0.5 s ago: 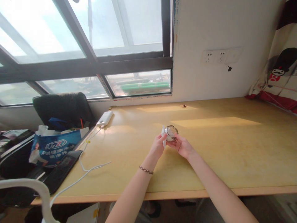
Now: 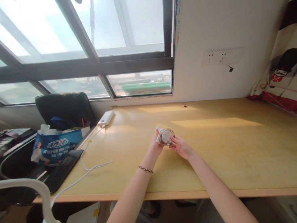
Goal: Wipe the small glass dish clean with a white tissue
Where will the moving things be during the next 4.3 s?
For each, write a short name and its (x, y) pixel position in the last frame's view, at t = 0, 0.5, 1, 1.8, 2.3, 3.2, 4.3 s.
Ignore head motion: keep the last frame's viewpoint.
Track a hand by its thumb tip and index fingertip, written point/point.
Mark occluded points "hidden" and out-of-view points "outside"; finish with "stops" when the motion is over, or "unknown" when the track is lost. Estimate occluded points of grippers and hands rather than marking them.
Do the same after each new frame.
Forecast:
small round glass dish: (167, 137) (174, 132) (168, 137) (172, 133) (169, 136) (165, 140) (171, 136)
white tissue: (160, 136) (166, 133) (161, 134) (165, 134) (162, 133) hidden (164, 135)
left hand: (158, 129)/(166, 131) (164, 133)/(168, 127) (162, 131)/(163, 130) (166, 133)/(167, 128) (161, 130)/(165, 130) unknown
right hand: (172, 138)/(169, 137) (177, 133)/(175, 135) (170, 140)/(168, 141) (176, 134)/(173, 137) (173, 135)/(170, 137) (169, 140)/(168, 140) (172, 137)/(168, 141)

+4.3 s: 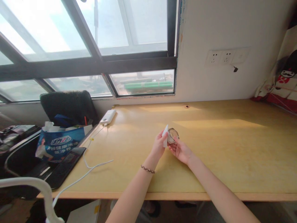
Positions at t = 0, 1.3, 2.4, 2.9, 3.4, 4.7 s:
small round glass dish: (173, 136) (177, 134) (172, 144) (174, 139) (168, 137) (170, 138)
white tissue: (166, 136) (173, 134) (171, 133) (170, 133) (166, 132) (165, 131)
left hand: (168, 133)/(170, 129) (173, 137)/(172, 130) (170, 134)/(174, 135) (169, 133)/(172, 131) (164, 131)/(168, 131) (164, 130)/(168, 130)
right hand: (174, 137)/(170, 141) (182, 132)/(179, 136) (171, 141)/(177, 144) (175, 137)/(175, 141) (175, 136)/(172, 140) (173, 138)/(173, 140)

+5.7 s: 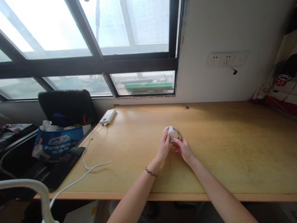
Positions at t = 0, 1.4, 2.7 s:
white tissue: (170, 132) hidden (178, 135)

